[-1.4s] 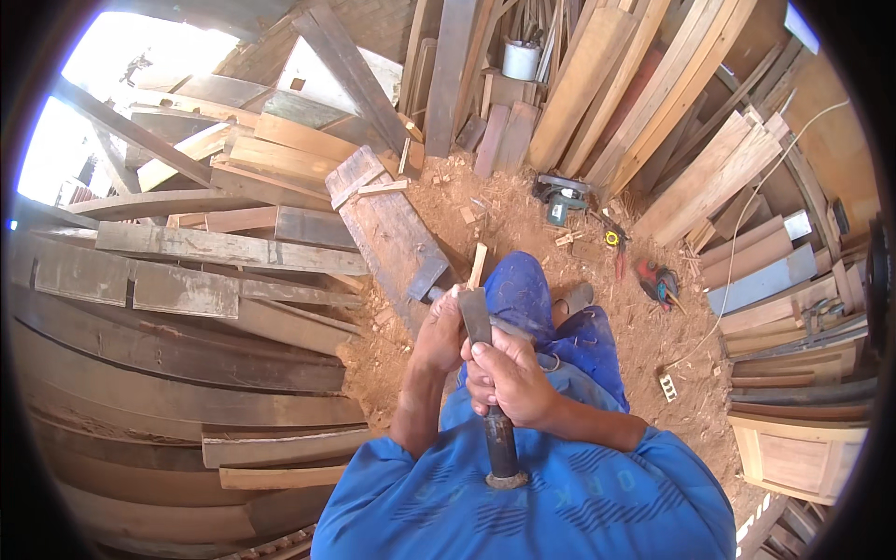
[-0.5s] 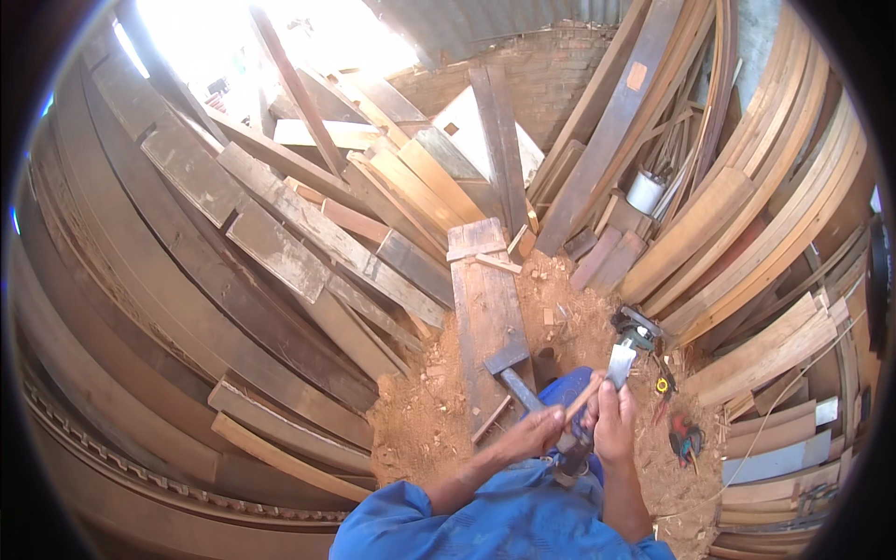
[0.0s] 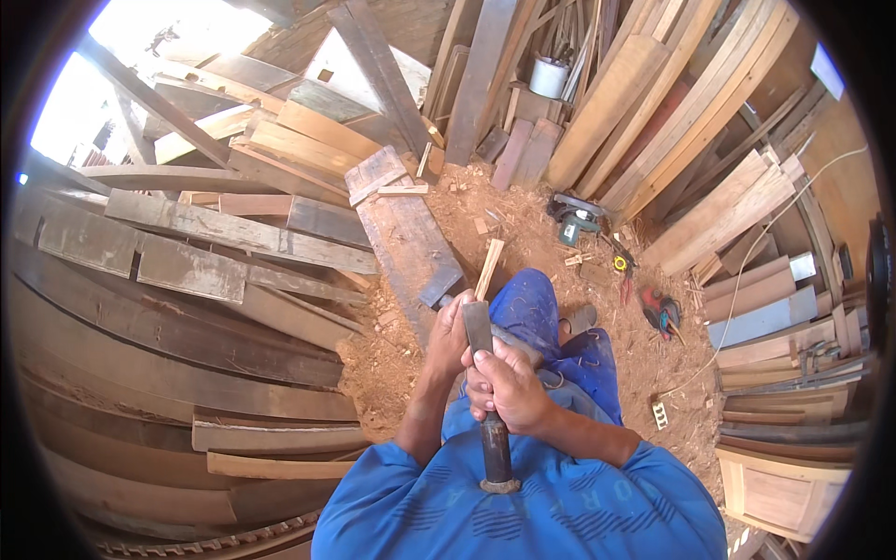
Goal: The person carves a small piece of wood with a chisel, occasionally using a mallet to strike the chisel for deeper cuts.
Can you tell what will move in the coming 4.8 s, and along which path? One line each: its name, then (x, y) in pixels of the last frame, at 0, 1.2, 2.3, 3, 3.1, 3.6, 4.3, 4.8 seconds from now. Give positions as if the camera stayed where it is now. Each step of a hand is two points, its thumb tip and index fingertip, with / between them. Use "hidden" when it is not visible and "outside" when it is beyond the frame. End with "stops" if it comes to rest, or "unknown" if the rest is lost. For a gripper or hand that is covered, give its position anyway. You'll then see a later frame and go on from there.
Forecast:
wide metal chisel with dark handle: (489, 395) (512, 370) (546, 330) (523, 389) (527, 385) (496, 390) (498, 383) (586, 375)
thin wooden stick: (486, 276) (467, 289) (520, 316) (486, 341) (482, 344) (494, 287) (490, 286) (499, 384)
left hand: (470, 300)/(484, 314) (450, 306)/(472, 318) (500, 334)/(514, 355) (490, 357)/(500, 369) (470, 354)/(488, 364) (474, 305)/(490, 311) (477, 313)/(487, 313) (492, 386)/(492, 395)
right hand: (482, 351)/(471, 359) (514, 322)/(498, 330) (543, 291)/(533, 286) (524, 356)/(511, 367) (534, 342)/(519, 352) (488, 347)/(479, 358) (493, 339)/(484, 348) (596, 345)/(581, 359)

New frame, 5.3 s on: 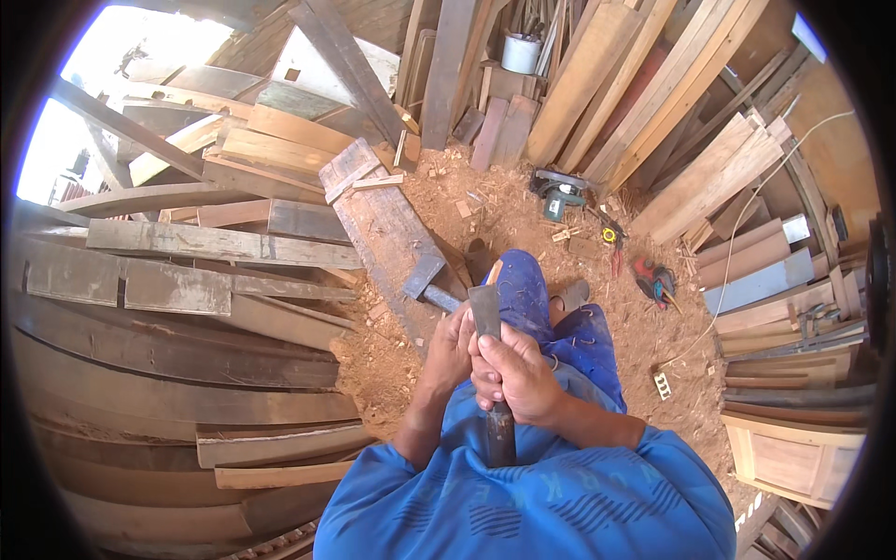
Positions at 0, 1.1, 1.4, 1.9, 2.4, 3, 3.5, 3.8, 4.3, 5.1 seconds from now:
wide metal chisel with dark handle: (494, 378) (542, 315) (535, 320) (496, 393) (573, 360) (500, 378) (507, 391) (540, 366) (492, 390) (483, 385)
thin wooden stick: (489, 284) (507, 315) (490, 288) (487, 282) (483, 349) (482, 244) (488, 275) (473, 321) (486, 261) (476, 246)
left hand: (471, 309)/(489, 308) (486, 320)/(517, 335) (473, 302)/(501, 322) (469, 311)/(486, 306) (472, 358)/(489, 375) (463, 267)/(486, 286) (468, 306)/(484, 327) (463, 338)/(479, 361) (458, 291)/(471, 309) (454, 273)/(473, 295)
right hand: (487, 335)/(476, 347) (523, 283)/(520, 291) (540, 274)/(524, 275) (488, 350)/(477, 358) (587, 317)/(572, 322) (492, 326)/(481, 332) (498, 348)/(488, 357) (550, 318)/(536, 330) (480, 346)/(471, 355) (474, 336)/(465, 343)

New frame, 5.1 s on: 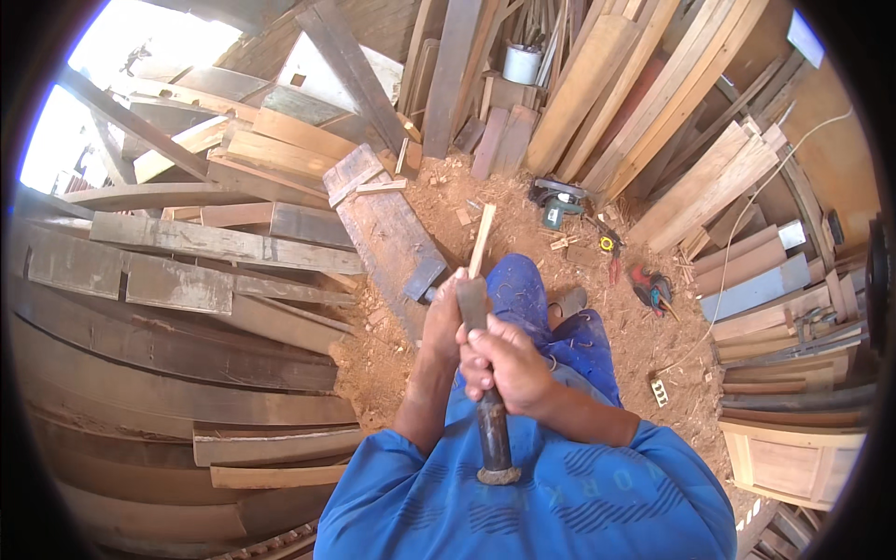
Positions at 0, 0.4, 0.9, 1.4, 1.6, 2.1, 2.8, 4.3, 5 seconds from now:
wide metal chisel with dark handle: (486, 379) (508, 383) (544, 320) (537, 314) (518, 348) (505, 383) (543, 322) (567, 348) (497, 387)
thin wooden stick: (479, 246) (492, 287) (495, 323) (501, 295) (491, 267) (489, 284) (513, 312) (465, 337) (488, 283)
left hand: (458, 272)/(476, 294) (466, 308)/(490, 336) (464, 341)/(484, 370) (477, 313)/(502, 336) (472, 289)/(490, 311) (480, 327)/(487, 337) (500, 323)/(516, 333) (461, 347)/(470, 359) (471, 305)/(490, 311)
right hand: (477, 331)/(468, 338) (500, 341)/(491, 348) (526, 285)/(513, 287) (541, 268)/(527, 269) (523, 294)/(508, 298) (505, 334)/(495, 346) (538, 278)/(525, 279) (577, 294)/(563, 301) (488, 342)/(477, 348)

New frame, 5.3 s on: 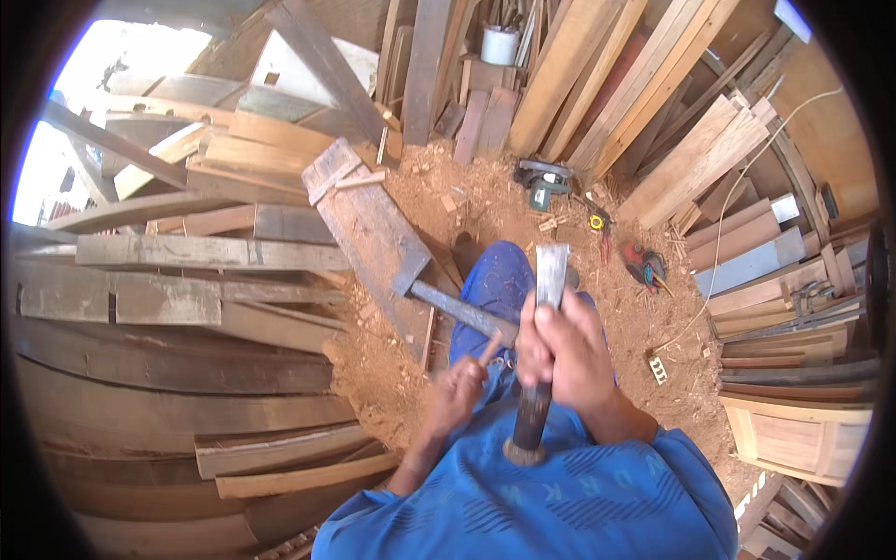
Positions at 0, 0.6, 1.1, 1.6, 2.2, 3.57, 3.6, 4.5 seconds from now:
wide metal chisel with dark handle: (540, 354) (555, 298) (502, 365) (511, 373) (550, 303) (500, 367) (495, 371) (536, 315)
thin wooden stick: (486, 357) (511, 300) (480, 259) (492, 278) (506, 308) (464, 271) (466, 264) (499, 309)
left hand: (477, 362)/(483, 378) (493, 326)/(505, 331) (460, 276)/(484, 287) (486, 327)/(503, 337) (499, 321)/(509, 325) (449, 288)/(477, 304) (451, 283)/(478, 297) (488, 318)/(508, 329)
right hand: (543, 307)/(527, 312) (534, 265)/(532, 267) (497, 302)/(481, 309) (521, 320)/(505, 330) (519, 280)/(523, 283) (495, 307)/(482, 313) (486, 313)/(474, 320) (513, 280)/(511, 276)

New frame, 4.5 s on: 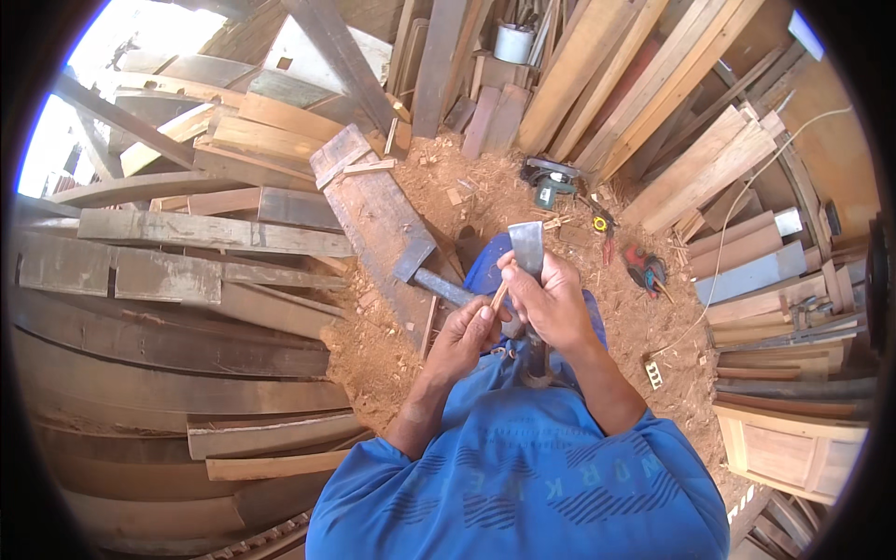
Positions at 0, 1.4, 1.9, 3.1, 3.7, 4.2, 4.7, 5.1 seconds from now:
wide metal chisel with dark handle: (533, 305) (480, 375) (512, 344) (513, 340) (495, 369) (528, 306) (508, 333) (488, 373)
thin wooden stick: (497, 300) (469, 233) (459, 262) (469, 249) (477, 256) (481, 291) (480, 245) (483, 250)
left hand: (486, 309)/(505, 320) (445, 261)/(462, 284) (439, 294)/(458, 314) (443, 275)/(475, 292) (453, 289)/(480, 306) (448, 310)/(480, 339) (460, 269)/(484, 290) (455, 280)/(474, 296)
right hand: (511, 270)/(510, 266) (468, 315)/(457, 329) (511, 287)/(498, 295) (515, 277)/(504, 288) (486, 314)/(475, 325) (508, 267)/(500, 267) (514, 272)/(495, 278) (478, 319)/(464, 330)

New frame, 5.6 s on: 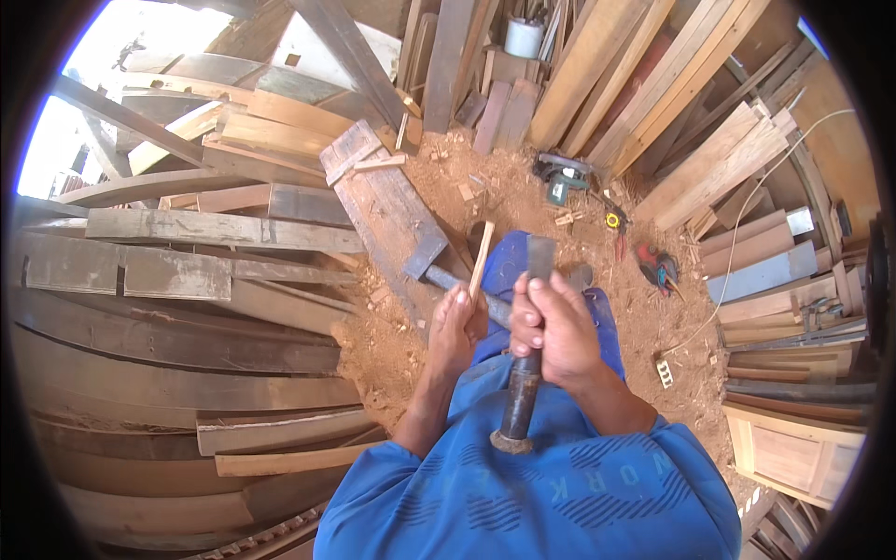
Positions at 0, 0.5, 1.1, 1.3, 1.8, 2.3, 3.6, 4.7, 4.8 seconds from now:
wide metal chisel with dark handle: (528, 346) (511, 369) (552, 307) (543, 301) (523, 337) (529, 358) (501, 374) (507, 370) (531, 359)
thin wooden stick: (479, 263) (497, 263) (485, 301) (504, 303) (493, 253) (498, 325) (490, 245) (496, 253) hidden
left hand: (461, 292)/(481, 307) (475, 302)/(487, 316) (461, 320)/(490, 347) (482, 308)/(512, 330) (477, 276)/(495, 293) (478, 317)/(491, 343) (466, 269)/(487, 288) (482, 296)/(489, 313) (502, 335)/(507, 348)
right hand: (534, 281)/(520, 292) (506, 313)/(493, 324) (540, 261)/(523, 258) (523, 264)/(512, 269) (525, 274)/(508, 275) (530, 302)/(516, 313) (487, 318)/(476, 331) (508, 317)/(497, 328) (528, 311)/(516, 322)

